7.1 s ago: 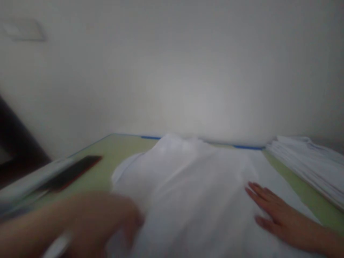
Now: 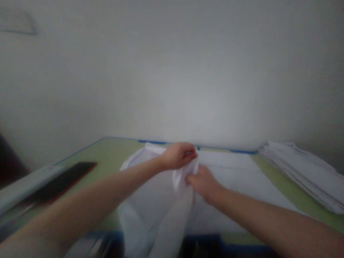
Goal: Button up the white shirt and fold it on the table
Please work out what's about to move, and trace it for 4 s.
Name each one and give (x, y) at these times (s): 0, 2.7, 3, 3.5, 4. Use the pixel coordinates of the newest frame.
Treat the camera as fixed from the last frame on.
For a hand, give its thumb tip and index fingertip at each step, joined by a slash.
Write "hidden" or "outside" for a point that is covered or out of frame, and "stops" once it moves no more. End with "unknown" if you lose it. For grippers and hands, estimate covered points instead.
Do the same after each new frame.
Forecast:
white shirt: (202, 197) (202, 185) (203, 187) stops
left hand: (194, 155)/(192, 157) (188, 170)/(189, 171) (188, 168)/(190, 168) (184, 158)/(185, 156) (176, 158)/(174, 149)
right hand: (187, 181)/(185, 176) (246, 157)/(249, 149) (246, 158)/(245, 150) (243, 157)/(246, 153) unknown

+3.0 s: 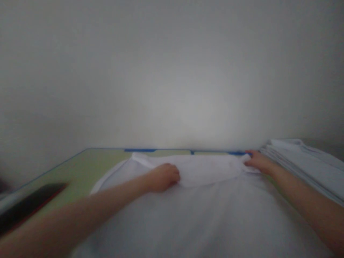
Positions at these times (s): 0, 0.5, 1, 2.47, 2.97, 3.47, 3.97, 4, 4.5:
white shirt: (196, 204) (196, 205) (194, 204) (190, 200) (192, 200) (192, 203) (191, 199) (191, 198) (195, 190)
left hand: (176, 184)/(178, 183) (171, 171)/(173, 167) (165, 170)/(163, 158) (133, 156)/(134, 159) (161, 161)/(168, 155) (177, 178)/(177, 163) (182, 170)/(180, 158) (182, 170)/(179, 157) (180, 165)/(175, 154)

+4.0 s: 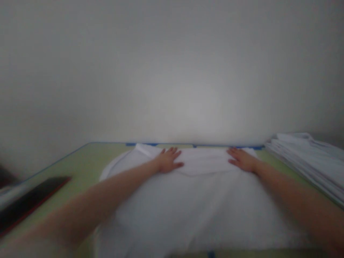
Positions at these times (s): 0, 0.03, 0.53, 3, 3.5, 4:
white shirt: (193, 193) (194, 192) (197, 184) (197, 169) (193, 171) (185, 166)
left hand: (184, 165)/(182, 152) (184, 164)/(181, 152) (182, 160)/(177, 149) (148, 164)/(147, 165) (146, 165)/(145, 164) (144, 171)/(146, 164)
right hand: (230, 162)/(228, 152) (231, 161)/(229, 151) (234, 159)/(234, 150) (165, 240)/(146, 229) outside (211, 130)/(208, 132)

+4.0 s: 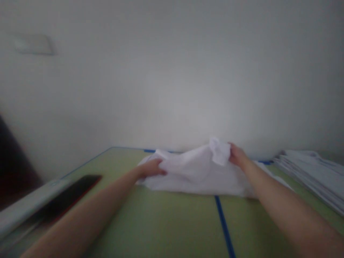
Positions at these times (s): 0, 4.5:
white shirt: (202, 172) (212, 174)
left hand: (165, 174)/(166, 168) (197, 161)/(196, 155)
right hand: (225, 141)/(222, 143) (281, 190)/(275, 178)

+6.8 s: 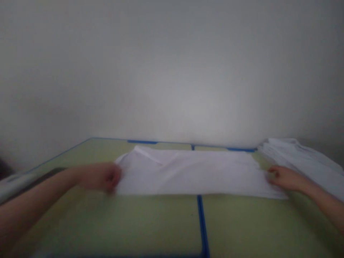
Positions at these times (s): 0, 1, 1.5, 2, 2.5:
left hand: (120, 186)/(117, 183) (176, 162)/(176, 155) (174, 188)/(179, 168) (173, 183)/(175, 159) (197, 191)/(194, 161)
right hand: (266, 178)/(265, 172) (243, 163)/(242, 159) (248, 171)/(251, 160) (253, 169)/(248, 167) (250, 153)/(244, 150)

